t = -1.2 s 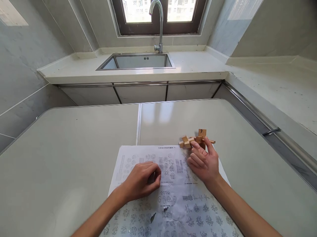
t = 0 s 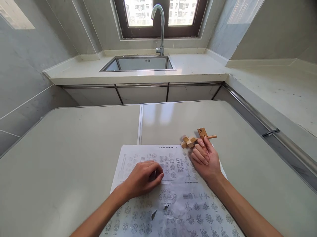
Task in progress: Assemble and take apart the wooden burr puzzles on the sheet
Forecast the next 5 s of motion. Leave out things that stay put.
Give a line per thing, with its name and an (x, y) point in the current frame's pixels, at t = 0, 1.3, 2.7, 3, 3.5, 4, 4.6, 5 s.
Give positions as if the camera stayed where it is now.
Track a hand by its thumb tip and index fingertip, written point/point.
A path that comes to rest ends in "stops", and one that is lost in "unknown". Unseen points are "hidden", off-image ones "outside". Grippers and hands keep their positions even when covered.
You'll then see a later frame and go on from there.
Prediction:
flat wooden piece with side notch: hidden (160, 178) (163, 165) (162, 165) (160, 163) (160, 163) (134, 147) (134, 150)
flat wooden piece with side notch: (203, 134) (154, 169) (160, 153) (159, 152) (162, 150) (167, 145) stops
flat wooden piece with closed slot: (210, 138) (161, 164) (170, 156) (170, 156) (168, 156) (171, 151) stops
left hand: (159, 175)/(160, 178) (166, 197)/(163, 154) (159, 175)/(162, 157) (160, 176)/(163, 157) (158, 167)/(158, 164) (156, 165)/(154, 163) (138, 146)/(136, 142) (137, 147)/(135, 148)
right hand: (204, 137)/(204, 146) (165, 185)/(171, 188) (170, 164)/(168, 175) (170, 165)/(168, 175) (170, 162)/(168, 170) (174, 157)/(171, 165) (176, 155)/(173, 163) (175, 155)/(173, 163)

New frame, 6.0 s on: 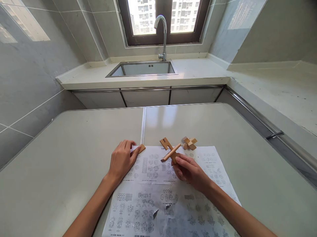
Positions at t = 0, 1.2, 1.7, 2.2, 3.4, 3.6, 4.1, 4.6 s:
flat wooden piece with side notch: (168, 147) (161, 166) (160, 164) stops
flat wooden piece with closed slot: (171, 153) (167, 172) (168, 171) (168, 171) stops
left hand: (140, 146)/(136, 148) (156, 159)/(159, 162) stops
right hand: (175, 157)/(175, 167) (172, 175)/(169, 165) (173, 168)/(167, 163) (173, 168)/(168, 163) (172, 166)/(171, 164) (173, 165)/(171, 163) (173, 168)/(170, 163) (173, 169)/(171, 163)

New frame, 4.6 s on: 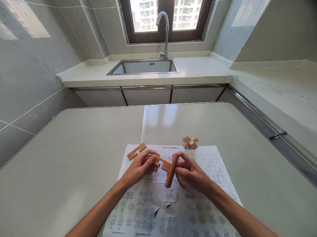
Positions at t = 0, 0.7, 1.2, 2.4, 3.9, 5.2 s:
flat wooden piece with side notch: (161, 162) (163, 161) (161, 155) (163, 160) (166, 158) hidden
flat wooden piece with closed slot: (172, 170) (176, 169) (178, 162) (170, 167) hidden hidden
left hand: (157, 156)/(159, 159) (156, 155)/(157, 158) (155, 154)/(156, 156) (161, 164)/(160, 161) (163, 169)/(173, 162) (147, 159)/(157, 151)
right hand: (174, 168)/(172, 162) (176, 165)/(178, 162) (177, 157)/(176, 159) (174, 159)/(173, 158) (173, 161)/(165, 158) (171, 163)/(166, 158)

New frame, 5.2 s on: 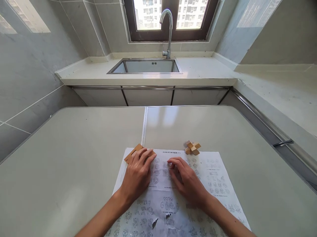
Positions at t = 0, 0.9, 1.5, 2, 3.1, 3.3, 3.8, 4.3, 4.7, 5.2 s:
notched wooden block marked 2: (193, 148) (193, 148) (193, 148) (192, 146) (170, 186) (170, 184) (169, 181) (171, 182) stops
wooden block with narrow neck: hidden hidden hidden hidden (163, 180) (160, 178) (159, 173) (160, 173) (160, 173) (158, 169)
notched wooden block marked 1: hidden hidden hidden hidden (164, 194) (162, 192) (162, 189) (163, 189) (161, 187) (157, 182)
left hand: (147, 164)/(158, 156) (162, 182)/(168, 186) (163, 182)/(168, 186) (163, 182)/(168, 186) (163, 207)/(175, 175) (166, 206)/(169, 175) (170, 201)/(163, 172) (169, 203)/(164, 170) (167, 203)/(161, 168) (160, 194)/(157, 163)
right hand: (172, 170)/(166, 164) (179, 156)/(175, 161) (194, 145)/(185, 153) (195, 143)/(186, 152) (171, 200)/(186, 219) (167, 198)/(173, 216) (165, 187)/(167, 194) (169, 201)/(154, 181) (174, 187)/(158, 180) (174, 190)/(159, 178)

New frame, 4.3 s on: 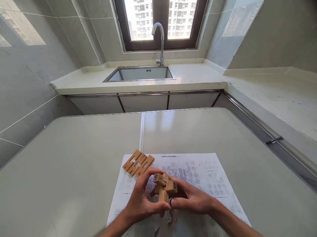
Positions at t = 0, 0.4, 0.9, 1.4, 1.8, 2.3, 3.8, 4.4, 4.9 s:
notched wooden block marked 2: (171, 188) (172, 188) (171, 189) (168, 177) (167, 179) hidden (167, 176) stops
wooden block with narrow neck: (160, 179) (160, 179) (158, 175) (153, 167) (157, 170) (162, 175) (176, 176) (174, 178) (173, 179)
notched wooden block marked 1: (163, 195) (162, 194) (157, 188) (152, 177) (157, 182) (163, 187) (160, 178) (159, 178) (162, 179)
left hand: (171, 210)/(163, 175) (168, 210)/(161, 173) (161, 200)/(156, 168) (154, 182)/(152, 161) (161, 188)/(156, 164) (169, 199)/(162, 168) (164, 190)/(162, 169) (163, 189)/(162, 169) (165, 189)/(166, 167)
right hand: (171, 207)/(155, 188) (175, 192)/(158, 186) (175, 195)/(159, 184) (171, 188)/(166, 167) (170, 186)/(164, 167) (169, 183)/(165, 176) (178, 164)/(177, 171) (173, 168)/(173, 171) (172, 169)/(172, 169)

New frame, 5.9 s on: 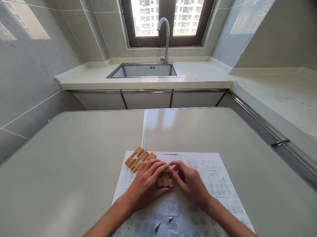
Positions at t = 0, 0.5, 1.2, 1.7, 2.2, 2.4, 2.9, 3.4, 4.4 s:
notched wooden block marked 2: (165, 179) hidden hidden (147, 167) stops
wooden block with narrow neck: (171, 180) (160, 178) (156, 172) (153, 168) stops
notched wooden block marked 1: (160, 182) hidden hidden (139, 168) stops
left hand: (167, 187)/(171, 167) (161, 182)/(169, 167) (159, 180)/(169, 175) (173, 204)/(175, 208) stops
right hand: (171, 170)/(169, 168) (170, 173)/(167, 168) (170, 173)/(167, 170) (171, 174)/(167, 176) stops

